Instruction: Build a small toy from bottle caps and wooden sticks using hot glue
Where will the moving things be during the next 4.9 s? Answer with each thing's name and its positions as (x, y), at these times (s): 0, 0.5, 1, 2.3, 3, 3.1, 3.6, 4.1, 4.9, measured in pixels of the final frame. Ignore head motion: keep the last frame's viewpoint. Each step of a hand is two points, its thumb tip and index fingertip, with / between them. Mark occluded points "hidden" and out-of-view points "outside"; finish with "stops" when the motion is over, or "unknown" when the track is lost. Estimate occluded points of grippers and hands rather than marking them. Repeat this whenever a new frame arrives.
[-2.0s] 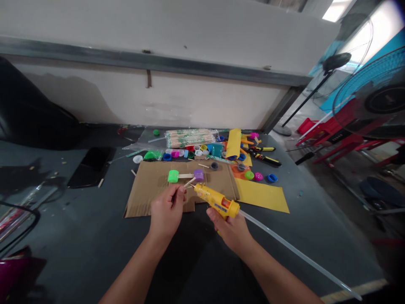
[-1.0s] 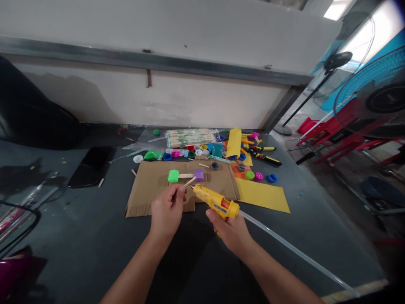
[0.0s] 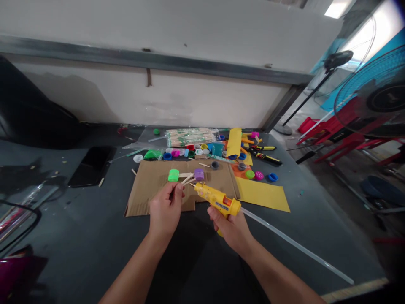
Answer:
yellow hot glue gun: (219, 200) (220, 199) (227, 193) (274, 196) (275, 199) stops
pair of short wooden sticks: (188, 180) (188, 181) (192, 182) (189, 180) (198, 186) (199, 186) (204, 192) stops
left hand: (181, 186)/(183, 191) (182, 186)/(185, 192) (184, 187)/(188, 193) (184, 184)/(186, 190) (190, 189)/(192, 194) (191, 190)/(193, 195) (197, 194)/(197, 201) (196, 195)/(196, 204) (197, 196)/(199, 191)
right hand: (209, 208)/(209, 216) (210, 205)/(210, 216) (217, 196)/(213, 209) (274, 205)/(275, 211) (210, 192)/(210, 188) (206, 191)/(206, 185) (208, 194)/(208, 184) (208, 194)/(208, 189) (211, 192)/(211, 190)

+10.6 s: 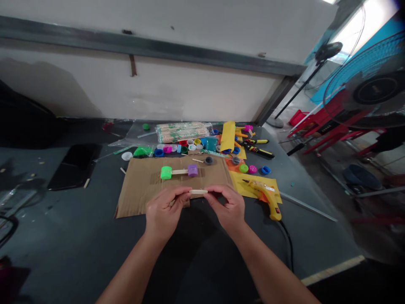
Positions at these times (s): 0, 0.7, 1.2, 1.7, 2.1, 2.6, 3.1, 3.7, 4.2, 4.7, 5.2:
pair of short wooden sticks: (199, 192) (196, 193) (205, 185) (202, 187) (199, 189) (195, 191) (196, 192) (196, 190) (197, 188) (182, 182) (189, 186)
left hand: (187, 192)/(190, 189) (186, 191)/(189, 188) (190, 191)/(193, 189) (196, 194)/(197, 191) (189, 190)/(189, 182) (188, 190)/(190, 187) (190, 190)/(189, 187) (188, 187)/(187, 184) (200, 195)/(197, 188) (188, 187)/(186, 186) (193, 190)/(191, 190)

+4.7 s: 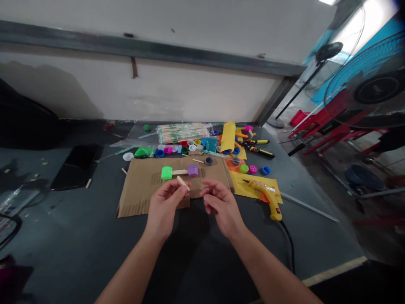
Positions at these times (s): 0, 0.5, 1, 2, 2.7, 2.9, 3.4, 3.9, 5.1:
yellow hot glue gun: (268, 193) (268, 193) (268, 193) (268, 194) (281, 181) (247, 176) (221, 186) (218, 191) (218, 191)
pair of short wooden sticks: (182, 182) (189, 186) (190, 187) (196, 189) (197, 188) (192, 187) (189, 187) stops
left hand: (188, 186)/(186, 186) (194, 190)/(192, 190) (195, 191)/(194, 191) (193, 193)/(193, 191) (192, 192)/(192, 190) (188, 191)/(188, 189) (184, 190)/(186, 189) stops
right hand: (204, 198)/(203, 184) (205, 195)/(206, 184) (209, 190)/(211, 182) (272, 202)/(278, 206) (277, 194)/(266, 184) (243, 190)/(234, 185) (218, 196)/(216, 192) (214, 198)/(214, 193) (215, 197)/(217, 195)

